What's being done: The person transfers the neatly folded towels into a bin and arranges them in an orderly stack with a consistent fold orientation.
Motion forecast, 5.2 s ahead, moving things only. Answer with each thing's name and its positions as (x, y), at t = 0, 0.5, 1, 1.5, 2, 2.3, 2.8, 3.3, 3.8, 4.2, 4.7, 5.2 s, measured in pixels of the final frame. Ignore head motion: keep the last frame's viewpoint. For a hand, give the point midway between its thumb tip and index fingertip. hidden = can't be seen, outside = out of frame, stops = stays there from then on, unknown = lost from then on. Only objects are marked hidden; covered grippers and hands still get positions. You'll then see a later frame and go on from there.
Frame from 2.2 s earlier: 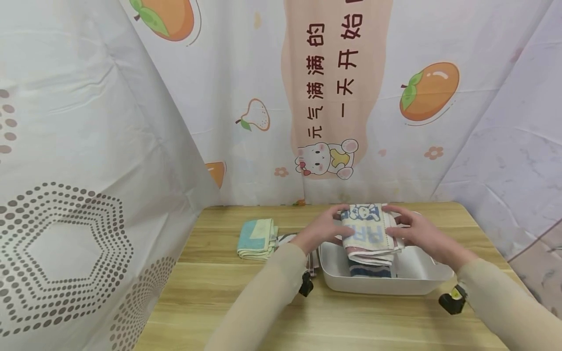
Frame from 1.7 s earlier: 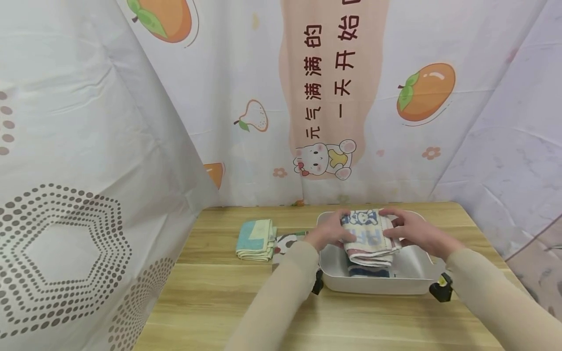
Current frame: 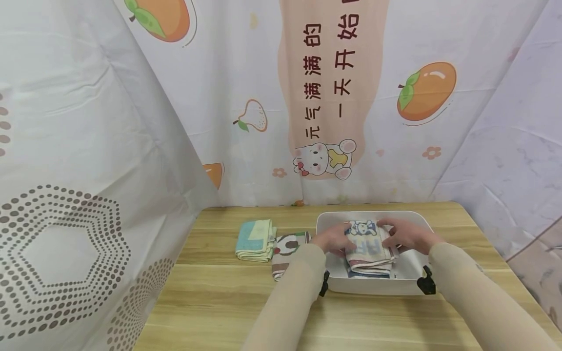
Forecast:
left hand: (354, 239) (352, 243) (353, 245) (352, 247) (352, 247) (352, 248) (350, 243) (338, 233) (309, 229) (295, 231) (282, 235) (273, 242)
right hand: (381, 237) (383, 241) (384, 245) (383, 247) (382, 248) (383, 247) (389, 243) (401, 233) (419, 226) (428, 224) (434, 225) (434, 233)

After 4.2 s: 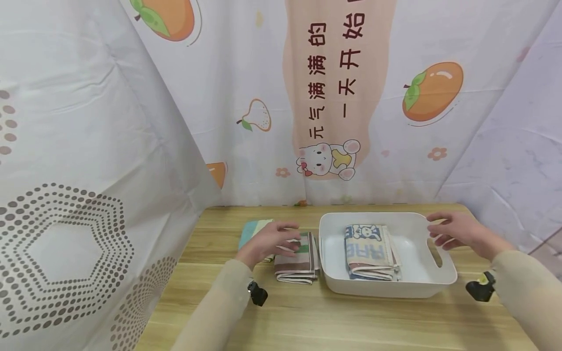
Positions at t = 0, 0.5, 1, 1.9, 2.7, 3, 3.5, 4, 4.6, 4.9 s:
left hand: (298, 232) (285, 236) (275, 242) (269, 254) (279, 250) (279, 247) stops
right hand: (432, 226) (439, 227) (439, 235) stops

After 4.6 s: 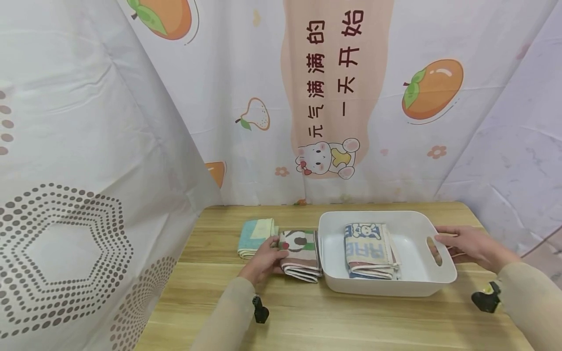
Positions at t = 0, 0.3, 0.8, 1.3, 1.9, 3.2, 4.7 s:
brown and green patterned towel: (299, 254) (299, 253) (295, 247) (293, 240) (293, 232) (320, 218) (340, 219)
left hand: (284, 246) (282, 245) (277, 240) (275, 233) (275, 225) (299, 213) (320, 214)
right hand: (437, 236) (437, 236) (437, 236) (438, 235) (438, 236) (440, 219) (371, 222)

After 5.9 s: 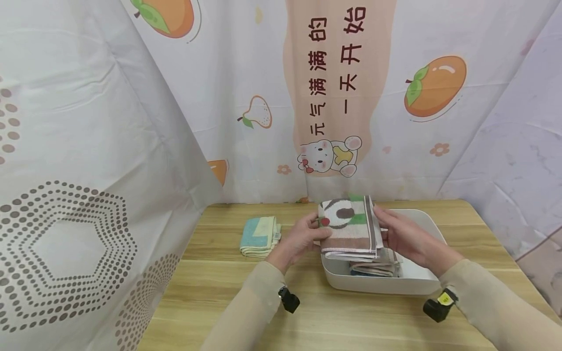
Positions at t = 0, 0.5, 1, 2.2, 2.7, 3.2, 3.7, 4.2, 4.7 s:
brown and green patterned towel: (350, 227) (348, 235) (348, 235) (346, 228) (348, 227) (353, 225) (360, 225) (369, 229) (373, 231)
left hand: (332, 223) (330, 221) (326, 222) (323, 212) (331, 218) (335, 217) (344, 216) (353, 219) (357, 223)
right hand: (368, 211) (366, 217) (365, 214) (361, 223) (365, 220) (369, 218) (375, 218) (383, 219) (387, 223)

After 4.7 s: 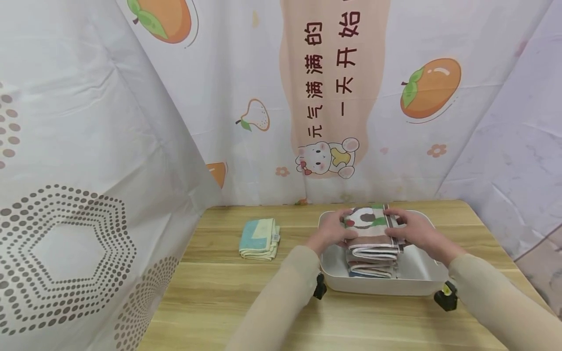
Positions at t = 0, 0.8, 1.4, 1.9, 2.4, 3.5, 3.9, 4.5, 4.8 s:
brown and green patterned towel: (371, 232) (370, 238) stops
left hand: (355, 224) (356, 233) (357, 237) (358, 239) (358, 240) (332, 218) (301, 215) (262, 216) (252, 219)
right hand: (384, 224) (383, 232) (384, 237) (386, 240) (387, 241) (415, 224) (429, 223) (440, 229) (438, 234)

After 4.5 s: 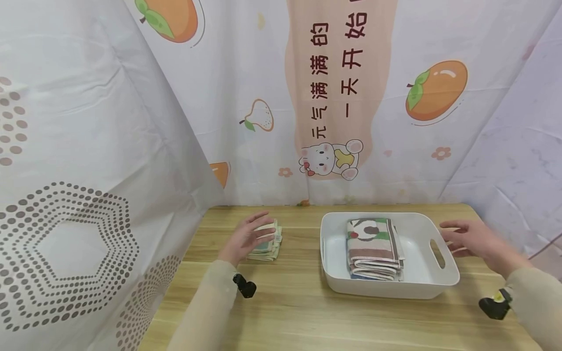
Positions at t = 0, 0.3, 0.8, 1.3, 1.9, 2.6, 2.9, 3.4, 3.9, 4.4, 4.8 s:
teal and pale yellow towel: (267, 245) (267, 245) (267, 245) (267, 245) (260, 237) (268, 239) (270, 238) (272, 237) (275, 239) (277, 237) (278, 229)
left hand: (265, 217) (255, 219) (241, 223) (233, 228) (234, 236) (243, 239) (250, 240) (253, 238) (258, 239) (261, 232) (262, 223)

